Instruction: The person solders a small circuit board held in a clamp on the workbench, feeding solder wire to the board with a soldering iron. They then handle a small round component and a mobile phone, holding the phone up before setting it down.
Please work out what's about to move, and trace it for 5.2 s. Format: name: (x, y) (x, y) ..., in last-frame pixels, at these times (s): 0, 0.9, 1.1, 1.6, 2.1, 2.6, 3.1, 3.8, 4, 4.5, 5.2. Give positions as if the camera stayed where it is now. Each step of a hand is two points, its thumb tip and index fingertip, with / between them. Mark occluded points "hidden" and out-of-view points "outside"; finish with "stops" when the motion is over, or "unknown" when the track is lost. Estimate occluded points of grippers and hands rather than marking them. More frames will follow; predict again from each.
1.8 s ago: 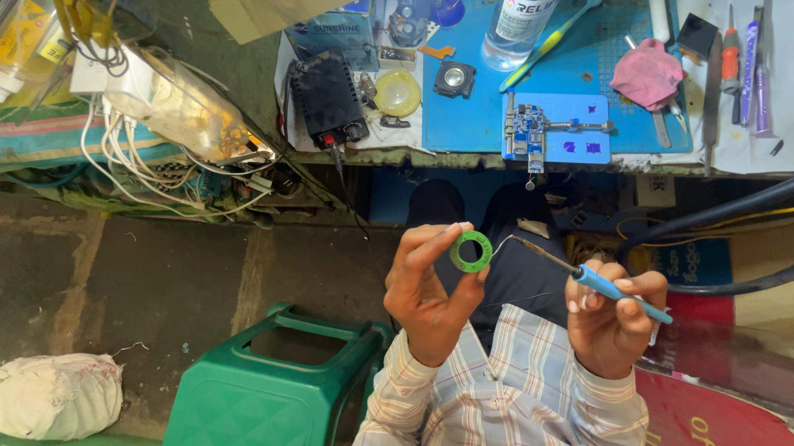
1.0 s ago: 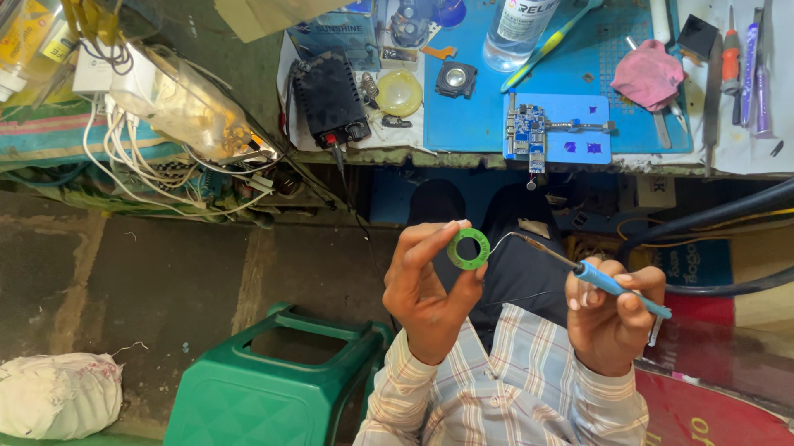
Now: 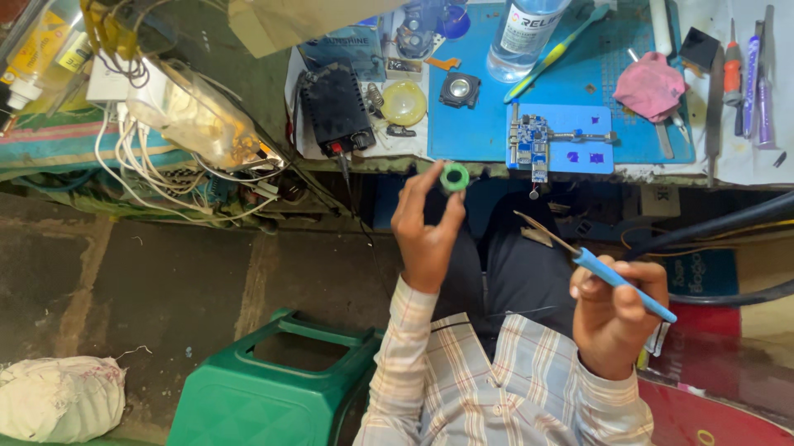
green solder wire spool: (454, 177) (487, 157) (487, 157) (483, 163) (487, 162) (491, 147) stops
blue-handled soldering iron: (597, 266) (557, 205) (557, 206) (554, 205) (608, 212) (638, 226) (641, 252) (623, 256) stops
left hand: (457, 194)/(439, 161) (490, 173)/(480, 146) (490, 173)/(480, 146) (487, 177)/(476, 151) (490, 176)/(476, 152) (495, 161)/(484, 139) (522, 193)/(522, 175) (538, 196)/(539, 181) stops
right hand: (623, 290)/(623, 273) (561, 218)/(562, 206) (560, 216)/(560, 204) (560, 213)/(562, 200) (641, 219)/(627, 221) (683, 237)/(659, 245) (662, 272)/(660, 259) (633, 273)/(636, 260) stops

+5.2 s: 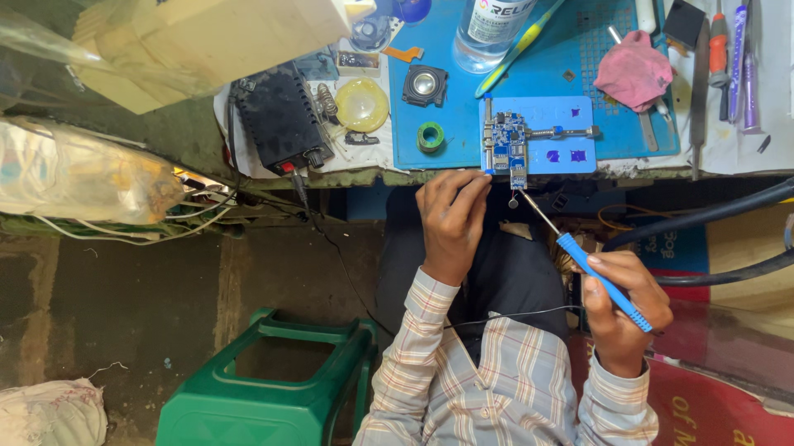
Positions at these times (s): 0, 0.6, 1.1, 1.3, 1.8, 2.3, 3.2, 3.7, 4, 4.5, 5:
blue-handled soldering iron: (579, 255) (602, 253) (594, 242) (594, 241) (589, 244) (582, 257) (585, 262) (605, 269) (608, 269) (606, 270) (594, 265)
right hand: (590, 275)/(593, 261) (640, 270)/(619, 263) (632, 257)/(610, 255) (631, 254)/(610, 255) (618, 263)/(604, 253) (598, 277)/(600, 259) (599, 284)/(602, 266) (621, 295)/(623, 278) (626, 294)/(626, 279) (623, 295)/(624, 279) (607, 283)/(614, 274)

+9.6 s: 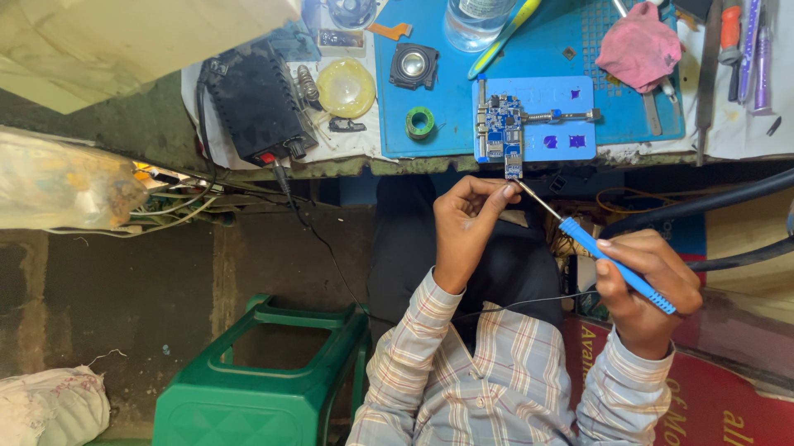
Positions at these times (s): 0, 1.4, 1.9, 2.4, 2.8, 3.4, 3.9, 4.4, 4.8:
blue-handled soldering iron: (584, 238) (588, 236) (586, 237) (595, 237) (595, 237) (624, 249) (602, 264) (571, 274) (565, 279)
left hand: (507, 190)/(506, 191) (507, 194)/(507, 193) (506, 193)/(506, 193) (506, 192)/(505, 194) (506, 195)/(505, 194) (481, 238)/(478, 233) (479, 261)/(472, 255) (393, 183)/(396, 148) (424, 100)/(444, 55)
right hand: (600, 256)/(606, 247) (603, 255)/(608, 244) (601, 256)/(606, 245) (613, 254)/(618, 245) (612, 256)/(617, 246) (650, 277)/(647, 262) (643, 278)/(621, 272) (596, 260)/(584, 260) (596, 261)/(581, 263)

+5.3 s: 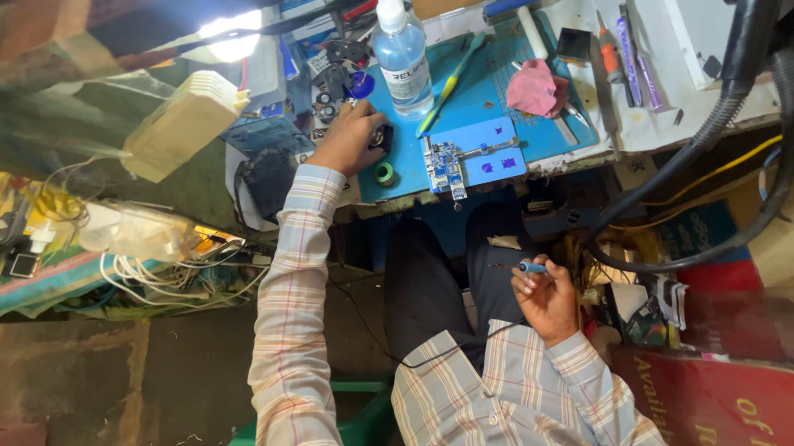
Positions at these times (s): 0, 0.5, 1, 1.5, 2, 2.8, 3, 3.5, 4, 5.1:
blue-handled soldering iron: (528, 266) (546, 235) (584, 224) (587, 217) (596, 220) (587, 228) (575, 225) (556, 223) (542, 227) (539, 235)
small black speaker with round silver center: (378, 138) (426, 221) (499, 291) (499, 300) (490, 300) (489, 300) (485, 301) (485, 300) (485, 309) (487, 318)
left hand: (385, 153)/(395, 115) (432, 238)/(419, 188) (504, 300)/(485, 266) (509, 318)/(490, 268) (499, 328)/(483, 265) (497, 317)/(469, 270) (492, 316)/(462, 270) (495, 318)/(464, 272) (491, 332)/(467, 274) (487, 347)/(474, 283)
right hand: (550, 247)/(538, 252) (592, 248)/(581, 240) (530, 298)/(552, 287) (531, 288)/(554, 283) (535, 289)/(555, 282) (521, 301)/(542, 288) (524, 301)/(544, 280) (517, 303)/(538, 289) (523, 309)/(538, 295) (528, 327)/(537, 302)

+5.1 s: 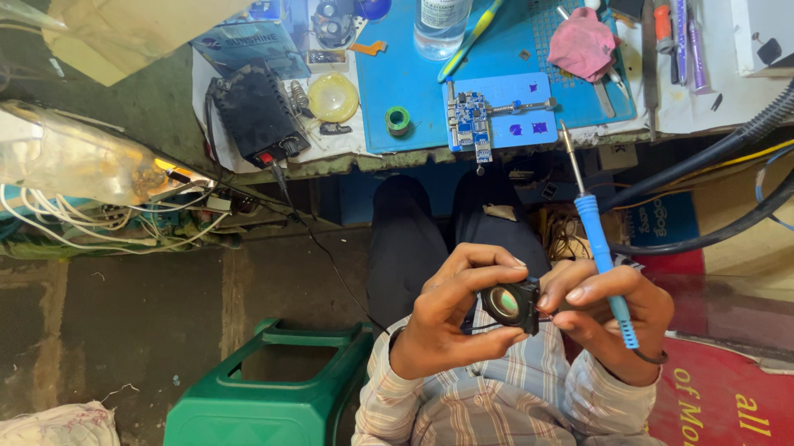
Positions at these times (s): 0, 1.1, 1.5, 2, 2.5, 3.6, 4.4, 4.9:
blue-handled soldering iron: (592, 223) (621, 229) (634, 254) (589, 268) (567, 259) (578, 225) (540, 236) (542, 231)
small black speaker with round silver center: (510, 304) (521, 300) (517, 304) (517, 307) (502, 309) (500, 285) (503, 294) (504, 295)
left hand: (521, 340)/(519, 271) (528, 321)/(533, 277) (523, 333)/(533, 280) (523, 341)/(538, 277) (511, 336)/(528, 284) (520, 299)/(508, 273) (494, 295)/(495, 282) (497, 287)/(495, 281)
right hand: (565, 321)/(579, 296) (554, 301)/(564, 278) (548, 318)/(564, 311) (560, 332)/(555, 316) (547, 297)/(546, 292) (524, 285)/(542, 277) (511, 290)/(524, 289) (513, 293)/(533, 293)

